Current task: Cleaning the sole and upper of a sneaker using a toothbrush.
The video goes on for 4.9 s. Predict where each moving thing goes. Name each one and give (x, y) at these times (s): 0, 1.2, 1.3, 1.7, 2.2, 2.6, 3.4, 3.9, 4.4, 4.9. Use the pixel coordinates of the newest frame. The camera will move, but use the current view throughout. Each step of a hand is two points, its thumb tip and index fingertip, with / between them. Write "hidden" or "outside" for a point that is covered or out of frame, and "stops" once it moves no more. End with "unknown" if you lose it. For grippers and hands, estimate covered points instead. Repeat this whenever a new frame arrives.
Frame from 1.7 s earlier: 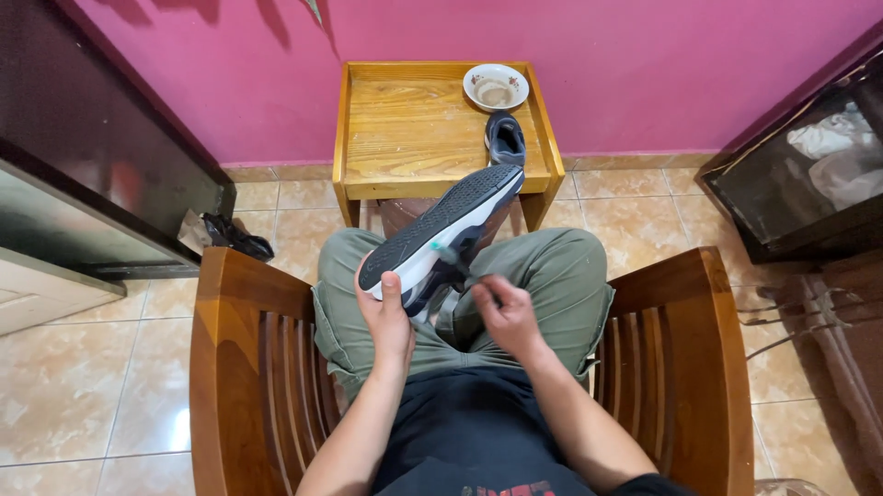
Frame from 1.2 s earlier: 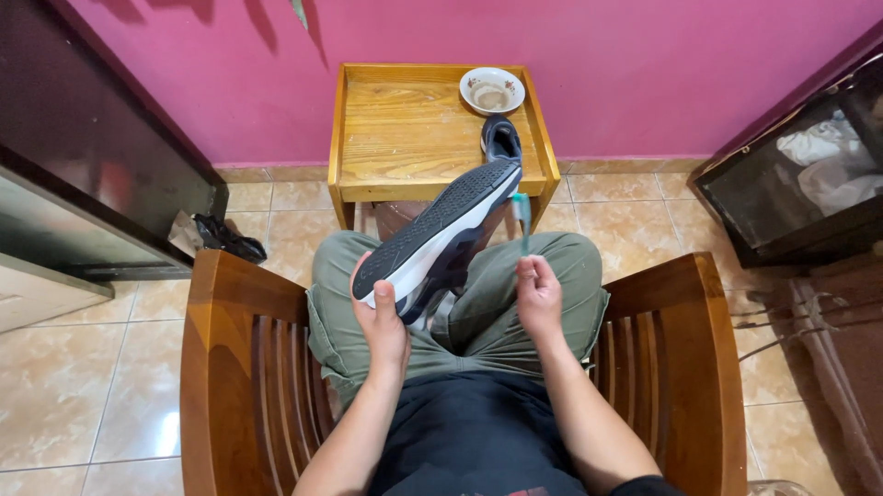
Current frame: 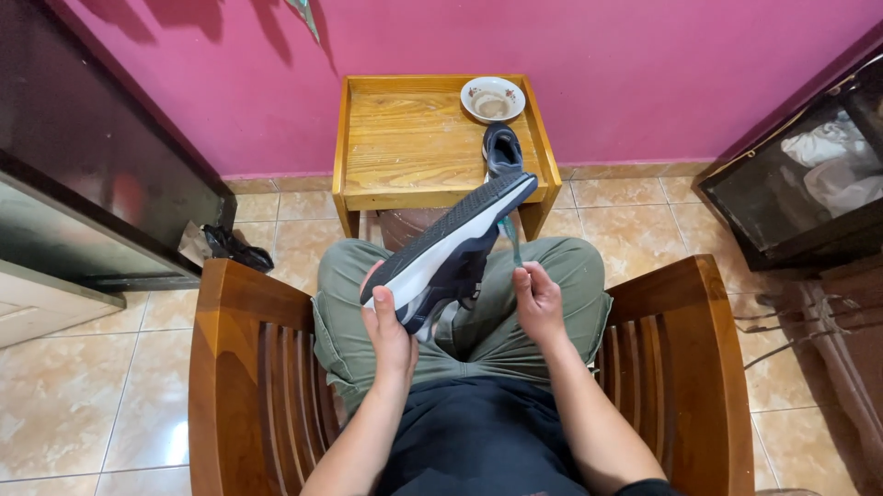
navy sneaker with white midsole: (448, 251) (441, 249) (438, 251) (446, 250) (458, 258) (456, 259) (460, 275) (464, 279) (454, 286) (426, 267)
teal toothbrush: (515, 248) (464, 281) (460, 282) (464, 278) (530, 238) (544, 233) (502, 297) (537, 252) (551, 234) (533, 247)
left hand: (375, 282)/(378, 261) (398, 280)/(375, 257) (398, 280)/(374, 257) (408, 288)/(375, 254) (415, 301)/(381, 256) (412, 315)/(369, 257) (407, 351)/(412, 331) (402, 351)/(417, 327) (413, 344)/(389, 309) (399, 364)/(322, 282)
right hand: (523, 270)/(511, 276) (477, 296)/(479, 305) (472, 299)/(476, 310) (477, 301)/(476, 310) (530, 269)/(518, 283) (536, 263)/(525, 278) (521, 308)/(521, 316) (559, 272)/(553, 293) (563, 262)/(556, 287) (541, 268)/(535, 290)

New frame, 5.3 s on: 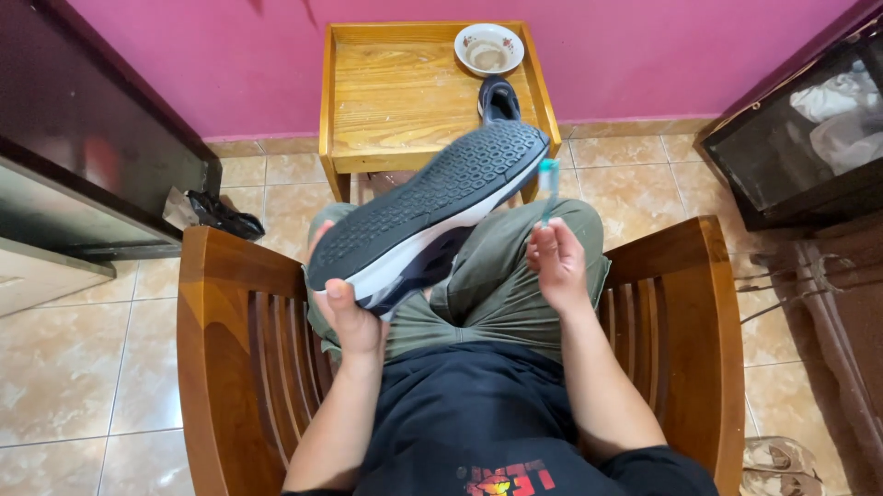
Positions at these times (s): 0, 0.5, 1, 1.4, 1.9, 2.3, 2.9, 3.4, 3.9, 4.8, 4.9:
navy sneaker with white midsole: (425, 218) (455, 227) (451, 227) (476, 233) (462, 237) (434, 265) (415, 255) (430, 254) (425, 246) (417, 247) (425, 240)
teal toothbrush: (549, 198) (526, 218) (505, 236) (559, 220) (537, 224) (473, 247) (452, 249) (462, 244) (451, 244) (428, 274) (464, 244)
left hand: (318, 275)/(319, 223) (347, 256)/(377, 228) (348, 256)/(374, 229) (375, 258)/(384, 242) (480, 298)/(394, 221) (447, 283)/(406, 234) (424, 254)/(379, 225) (439, 286)/(405, 232) (441, 282)/(400, 220) (390, 272)/(359, 229) (406, 270)/(370, 233)
right hand: (549, 227)/(533, 243) (520, 246)/(526, 245) (512, 250)/(507, 255) (479, 295)/(520, 253) (492, 251)/(507, 257) (473, 269)/(477, 293) (478, 260)/(477, 278) (485, 258)/(488, 277) (473, 262)/(472, 283) (446, 293)/(446, 296) (476, 268)/(474, 278)

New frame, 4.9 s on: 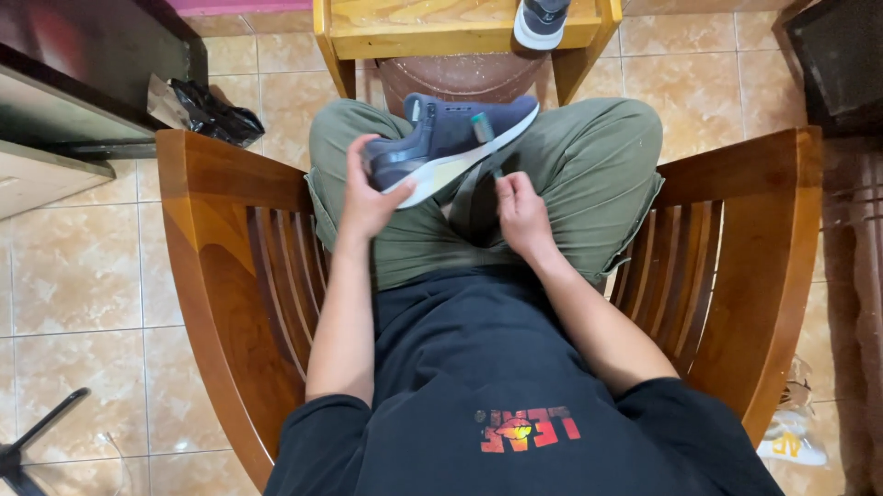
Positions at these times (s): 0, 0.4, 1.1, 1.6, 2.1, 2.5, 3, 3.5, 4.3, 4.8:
navy sneaker with white midsole: (444, 145) (459, 146) (461, 149) (460, 148) (460, 151) (463, 155) (473, 157) (484, 157) stops
teal toothbrush: (490, 149) (483, 157) (484, 157) (475, 161) (492, 158) (497, 147) (515, 137) (502, 146) stops
left hand: (421, 181)/(378, 133) (445, 181)/(402, 129) (447, 190)/(401, 140) (448, 189)/(402, 137) (446, 193)/(402, 140) (449, 206)/(406, 155) (458, 222)/(425, 184) (475, 229)/(448, 214) (479, 219)/(453, 220) (473, 215)/(465, 209)
right hand: (502, 179)/(498, 189) (490, 188)/(487, 199) (490, 187)/(489, 203) (480, 192)/(475, 205) (493, 185)/(484, 192) (504, 175)/(498, 182) (531, 163)/(517, 169) (502, 183)/(506, 182) (501, 195)/(512, 187) (506, 192)/(512, 187)

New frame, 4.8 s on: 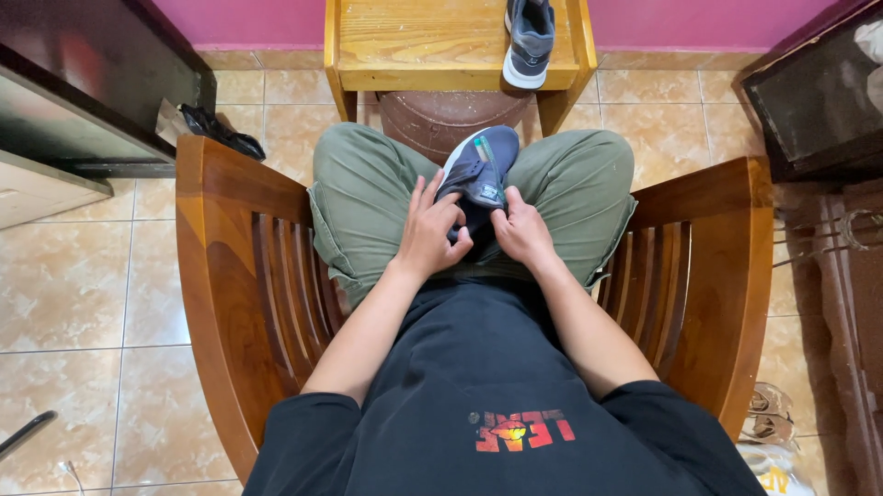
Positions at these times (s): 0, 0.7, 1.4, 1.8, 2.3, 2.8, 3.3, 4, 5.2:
navy sneaker with white midsole: (476, 180) (476, 180) (477, 180) (478, 179) (477, 179) (477, 180) (476, 179) (468, 165) (440, 132)
teal toothbrush: (490, 168) (489, 167) (489, 167) (489, 167) (489, 168) (489, 167) (489, 166) (488, 165) (481, 146)
left hand: (465, 229)/(458, 222) (465, 233)/(468, 216) (465, 230)/(474, 199) (465, 230)/(474, 198) (466, 231)/(469, 213) (472, 231)/(456, 226) (477, 231)/(454, 225) (448, 205)/(428, 214) (418, 164)/(403, 179)
right hand: (496, 210)/(502, 207) (483, 210)/(503, 209) (480, 210)/(503, 210) (482, 210)/(503, 207) (482, 210)/(503, 208) (481, 211)/(503, 208) (482, 211)/(502, 207) (500, 189)/(496, 196) (497, 170)/(487, 188)

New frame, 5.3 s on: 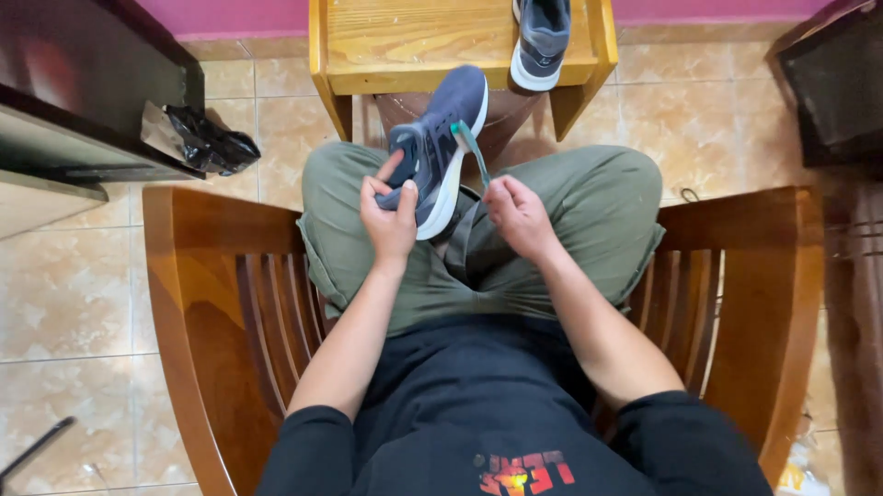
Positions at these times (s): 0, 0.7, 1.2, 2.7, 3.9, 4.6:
navy sneaker with white midsole: (435, 152) (375, 11) (352, 5) (358, 57) stops
navy sneaker with white midsole: (539, 36) (539, 36) (535, 32) (474, 183) (421, 220) (446, 239)
teal toothbrush: (476, 154) outside (537, 2) (621, 130) (480, 217) (530, 161)
left hand: (413, 183)/(396, 199) (374, 30)/(359, 42) (367, 35)/(355, 43) (372, 266)/(275, 161) (392, 261)/(393, 182) (422, 290)/(429, 202)
right hand: (495, 181)/(484, 199) (523, 37)/(533, 41) (527, 60)/(547, 55) (552, 176)/(564, 180) (513, 231)/(501, 250) (580, 173)/(591, 196)

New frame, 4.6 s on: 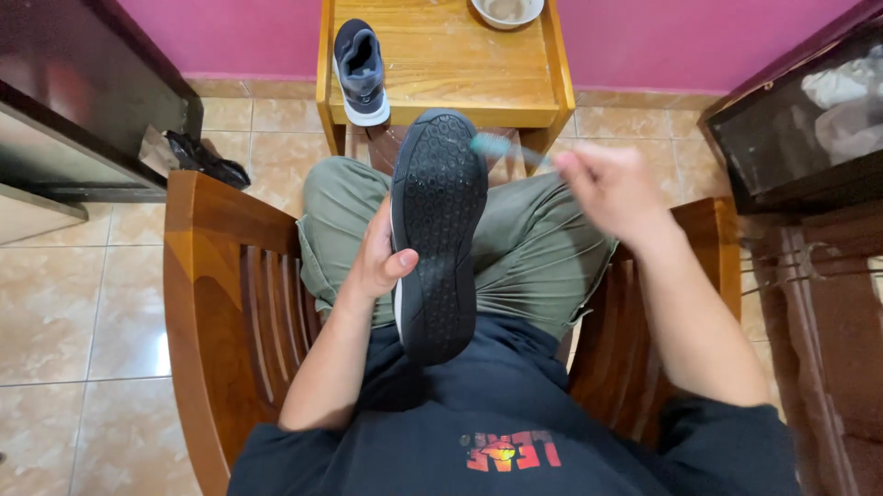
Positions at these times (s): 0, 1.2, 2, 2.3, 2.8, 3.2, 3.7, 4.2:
navy sneaker with white midsole: (437, 234) (502, 278) (509, 271) (507, 266) (500, 262) (495, 259) (505, 268) (503, 281)
teal toothbrush: (517, 153) (565, 192) (568, 244) (592, 217) (556, 219) (572, 219) (573, 215) (559, 234)
left hand: (420, 253)/(427, 180) (483, 288)/(502, 225) (483, 290)/(495, 216) (487, 292)/(493, 217) (478, 286)/(481, 208) (475, 285)/(476, 205) (480, 293)/(490, 216) (480, 301)/(505, 231)
right hand: (561, 163)/(570, 185) (606, 217)/(604, 214) (629, 240)/(622, 243) (642, 229)/(649, 240) (599, 225)/(593, 230) (629, 222)/(621, 233) (628, 219)/(624, 226) (605, 230)/(599, 238)

